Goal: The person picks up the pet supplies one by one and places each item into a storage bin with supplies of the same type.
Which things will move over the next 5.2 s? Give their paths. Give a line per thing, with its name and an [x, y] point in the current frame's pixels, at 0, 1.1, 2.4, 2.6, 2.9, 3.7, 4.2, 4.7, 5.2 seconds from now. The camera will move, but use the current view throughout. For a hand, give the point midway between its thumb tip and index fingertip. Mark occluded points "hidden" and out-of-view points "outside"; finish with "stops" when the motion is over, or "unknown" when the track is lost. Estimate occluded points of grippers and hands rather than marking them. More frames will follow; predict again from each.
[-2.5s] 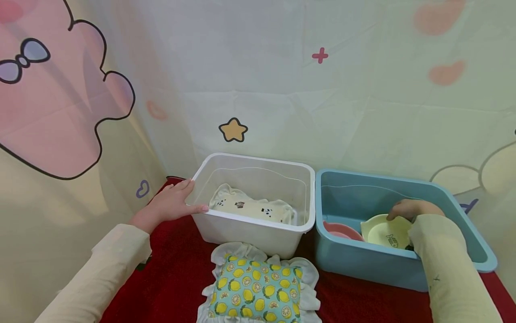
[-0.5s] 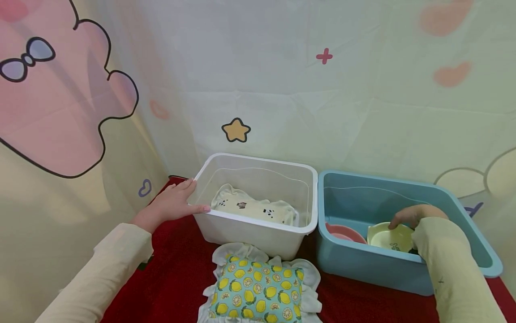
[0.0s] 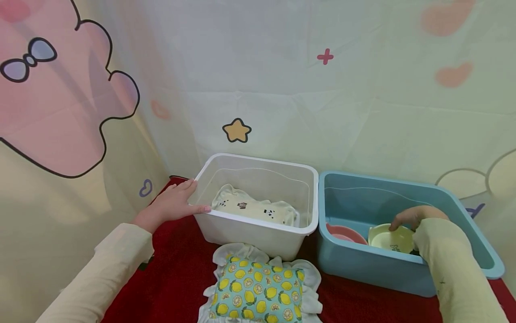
right hand: [394, 222] [391, 222] [379, 217] [379, 215] [380, 212] [389, 205] [383, 193] [380, 190] [380, 188]

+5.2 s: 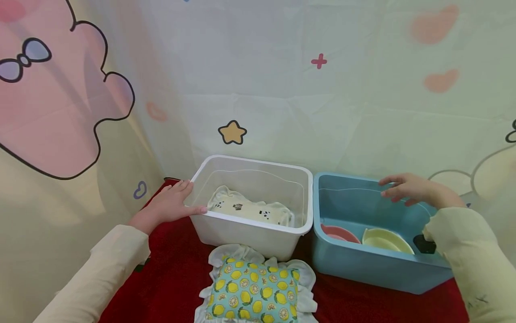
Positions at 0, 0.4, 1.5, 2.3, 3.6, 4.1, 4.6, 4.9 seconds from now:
right hand: [372, 188] [372, 190] [372, 194] [364, 203] [353, 211] [348, 215] [341, 220] [335, 224]

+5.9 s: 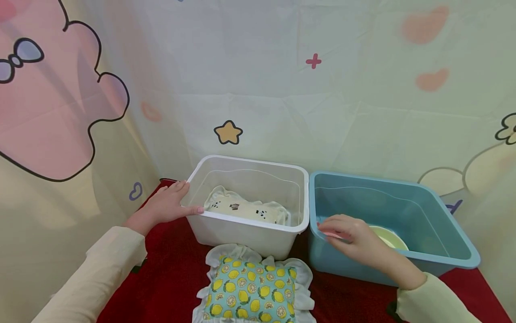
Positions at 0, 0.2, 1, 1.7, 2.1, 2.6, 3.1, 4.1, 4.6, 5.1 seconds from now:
right hand: [321, 229] [319, 231] [311, 241] [301, 251] [294, 257] [291, 261] [289, 264] [285, 266] stops

